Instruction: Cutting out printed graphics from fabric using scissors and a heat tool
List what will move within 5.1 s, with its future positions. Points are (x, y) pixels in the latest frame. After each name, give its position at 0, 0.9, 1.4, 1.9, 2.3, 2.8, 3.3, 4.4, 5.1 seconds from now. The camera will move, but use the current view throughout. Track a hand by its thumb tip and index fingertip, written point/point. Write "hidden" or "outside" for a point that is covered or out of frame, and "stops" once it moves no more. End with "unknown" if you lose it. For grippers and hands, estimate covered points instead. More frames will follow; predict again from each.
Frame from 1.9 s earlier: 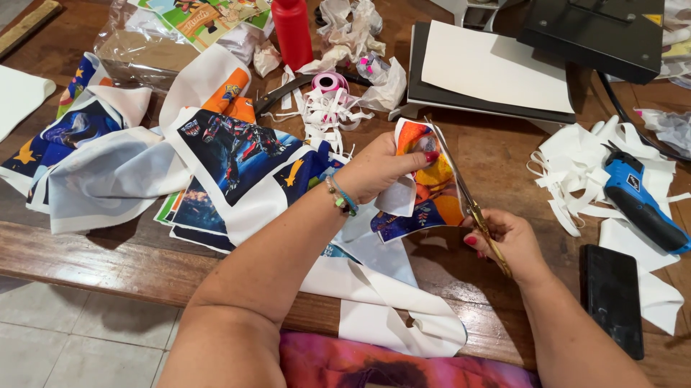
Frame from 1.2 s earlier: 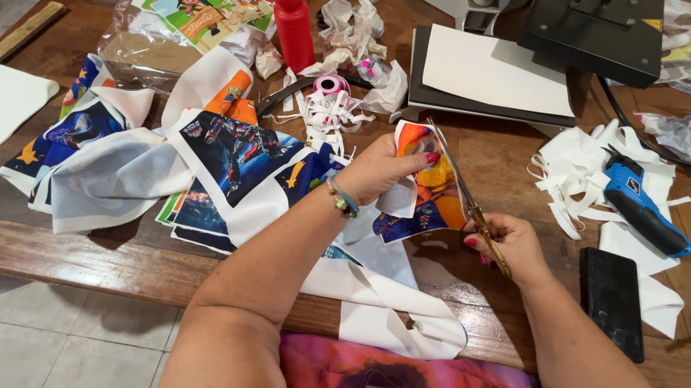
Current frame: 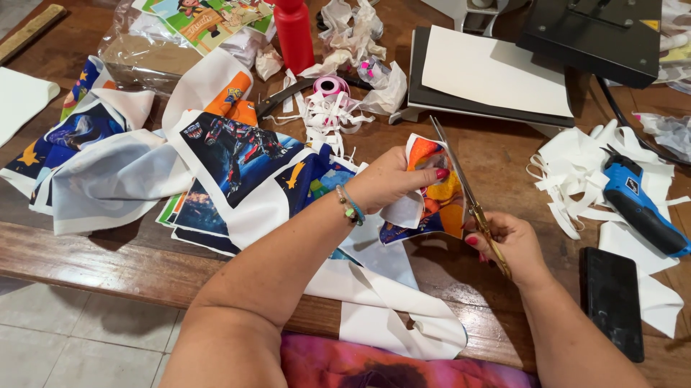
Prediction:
gold-handled scissors: (473, 205) (472, 208) (472, 207) (472, 206) (472, 206) (473, 206) (472, 207) (473, 206) (509, 216)
orange and purple cartoon-print fabric piece: (428, 194) (422, 193) (422, 192) (425, 196) (425, 197) (425, 201) (425, 200) (428, 206) (439, 238)
left hand: (441, 177)/(441, 170) (435, 158)/(442, 161) (432, 154)/(438, 157) (444, 169)/(445, 175) (440, 168)/(441, 177) (448, 176)/(448, 184) (442, 159)/(436, 180) (440, 172)/(437, 188) (460, 233)/(459, 229)

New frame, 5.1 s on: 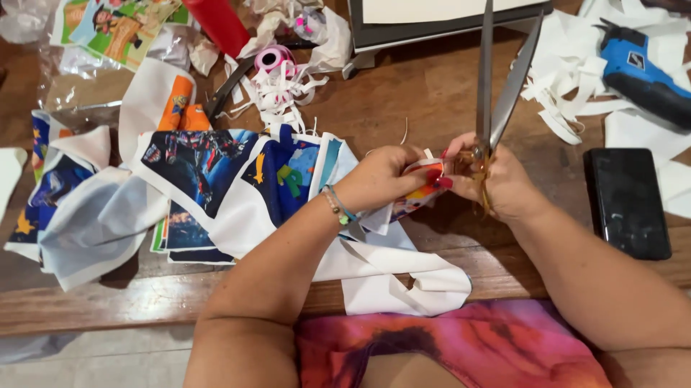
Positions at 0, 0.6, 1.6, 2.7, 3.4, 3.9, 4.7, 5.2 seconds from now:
gold-handled scissors: (485, 145) (490, 122) (528, 117) (441, 154) (439, 152) (441, 151) (441, 150) (446, 153)
orange and purple cartoon-print fabric piece: (415, 191) (427, 196) (424, 197) (363, 155) (365, 161) (361, 160) (360, 159) (367, 169)
left hand: (430, 182)/(430, 177) (431, 185)/(447, 174) (442, 185)/(439, 173) (384, 118)/(378, 111) (383, 124)/(379, 117) (384, 120)/(380, 115) (386, 115)/(380, 113) (406, 131)/(400, 126)
right hand: (438, 182)/(448, 151) (444, 177)/(448, 137) (458, 164)/(469, 137) (443, 191)/(445, 159) (438, 187)/(438, 166) (439, 185)/(441, 165) (443, 188)/(448, 172) (441, 187)/(445, 171)

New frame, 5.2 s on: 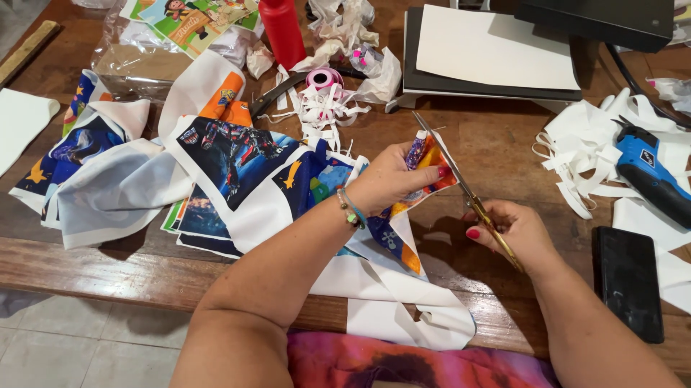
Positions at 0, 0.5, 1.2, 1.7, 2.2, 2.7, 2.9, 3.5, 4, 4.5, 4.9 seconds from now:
left hand: (451, 172)/(445, 166) (430, 149)/(426, 146) (418, 152)/(420, 153) (429, 172)/(435, 170) (428, 171)/(433, 166) (435, 178)/(437, 172) (426, 168)/(425, 162) (420, 163)/(420, 159) stops

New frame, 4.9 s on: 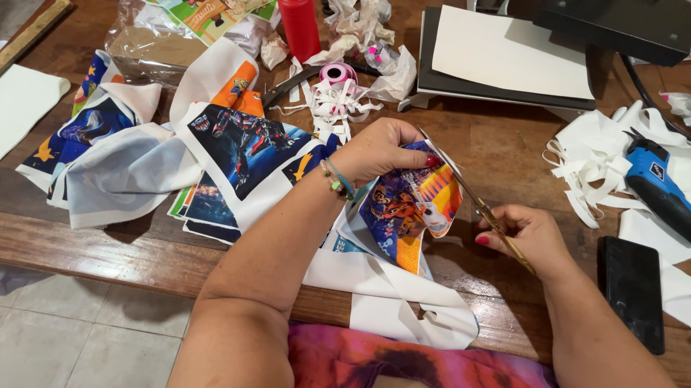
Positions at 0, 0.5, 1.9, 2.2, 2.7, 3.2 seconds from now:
left hand: (433, 162)/(433, 162) (427, 150)/(428, 150) (442, 162)/(445, 168) (439, 152)/(430, 163) (446, 170)/(446, 174) (442, 164)/(438, 173)

